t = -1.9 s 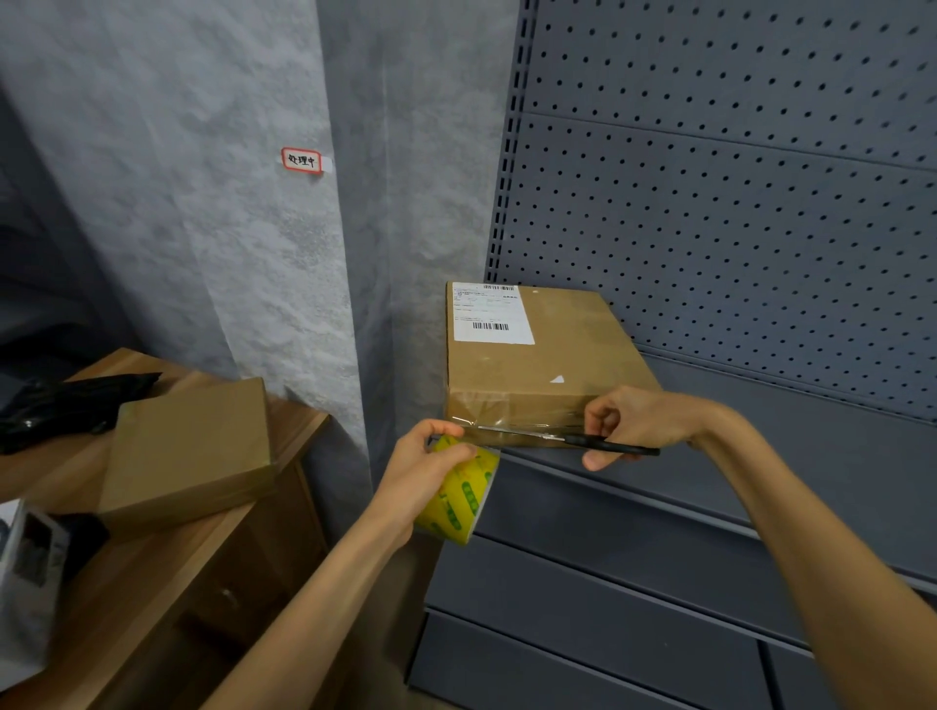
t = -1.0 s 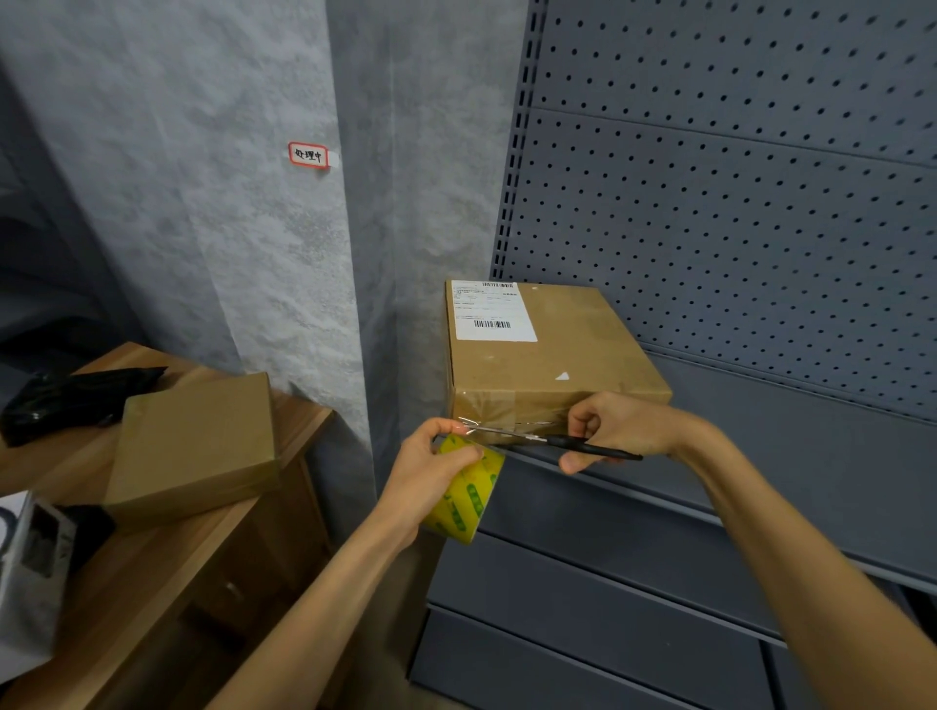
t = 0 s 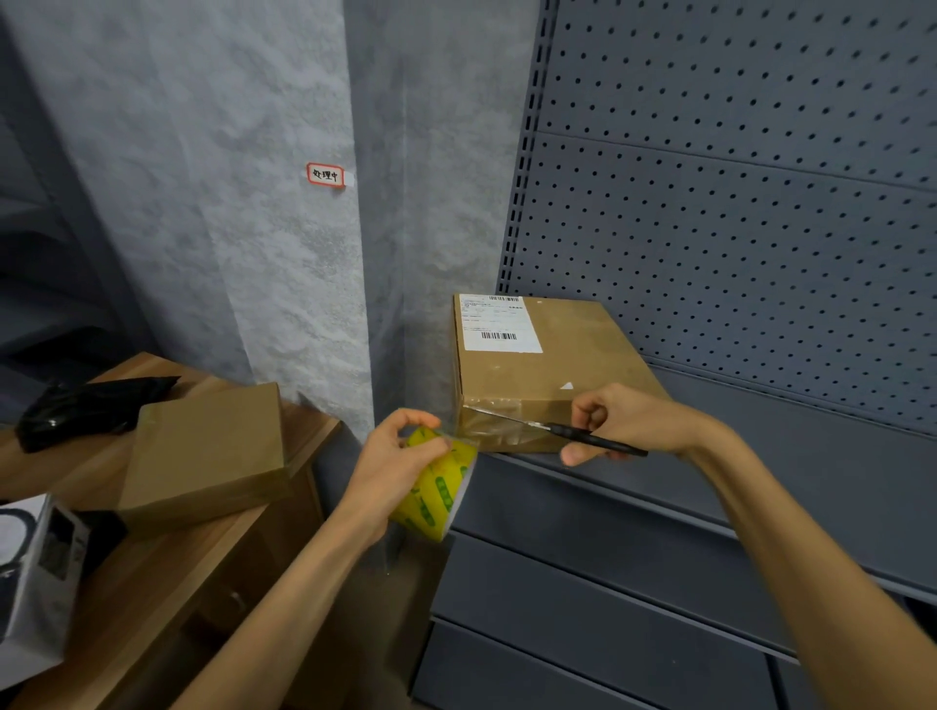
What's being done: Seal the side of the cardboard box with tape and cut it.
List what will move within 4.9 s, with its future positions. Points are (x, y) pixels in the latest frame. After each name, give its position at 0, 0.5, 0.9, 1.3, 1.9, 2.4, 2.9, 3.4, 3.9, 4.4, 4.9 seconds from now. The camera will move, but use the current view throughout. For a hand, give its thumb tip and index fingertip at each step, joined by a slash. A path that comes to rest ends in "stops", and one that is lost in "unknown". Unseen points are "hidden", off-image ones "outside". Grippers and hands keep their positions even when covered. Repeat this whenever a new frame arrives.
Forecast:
yellow tape roll: (435, 486) (512, 374) (587, 352) (604, 354) (632, 322) (666, 338) (749, 413) (747, 423) stops
black-handled scissors: (559, 429) (632, 346) (697, 397) (668, 432) (686, 439) stops
left hand: (450, 439)/(442, 424) (530, 331)/(517, 313) (608, 312)/(589, 292) (625, 318)/(609, 298) (640, 277)/(628, 269) (609, 299)/(596, 281) (576, 359)/(576, 335) (577, 364)/(586, 341) (509, 347)/(517, 337) (485, 374)/(495, 343) (482, 408)/(492, 343)
right hand: (557, 462)/(581, 444) (623, 364)/(642, 373) (700, 409)/(721, 416) (692, 440)/(695, 441) (651, 311)/(638, 339) (668, 339)/(679, 351) (742, 417)/(747, 411) (736, 431)/(738, 425) (556, 354)/(556, 341) (477, 385)/(486, 357) (480, 401)/(487, 356)

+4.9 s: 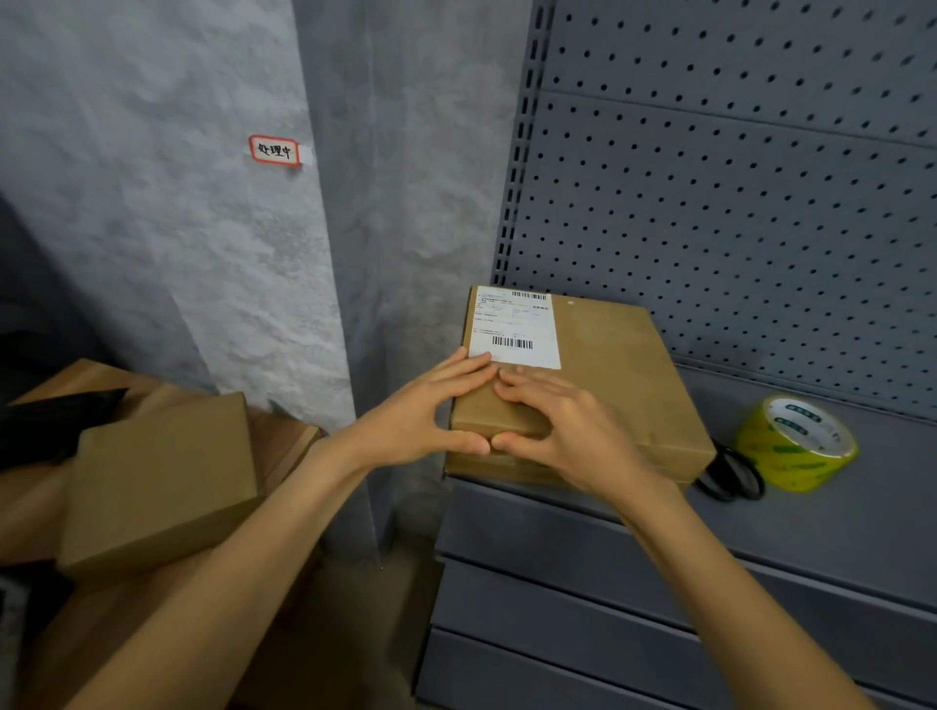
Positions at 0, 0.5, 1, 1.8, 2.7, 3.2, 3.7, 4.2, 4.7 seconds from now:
cardboard box with white shipping label: (577, 384) (578, 384) (584, 388) (583, 392) (589, 392) (593, 394) (590, 394) (577, 394) (590, 391)
left hand: (492, 450)/(497, 361) (483, 465)/(496, 359) (489, 457)/(492, 356) (474, 431)/(480, 380) (477, 425)/(476, 387) (472, 433)/(488, 382) (475, 431)/(484, 392) (497, 361)/(479, 332) (509, 358)/(506, 347)
right hand: (489, 439)/(492, 378) (494, 449)/(489, 367) (493, 444)/(492, 363) (502, 439)/(495, 400) (501, 434)/(511, 381) (505, 432)/(522, 380) (504, 439)/(520, 391) (600, 360)/(625, 328) (672, 397)/(687, 397)

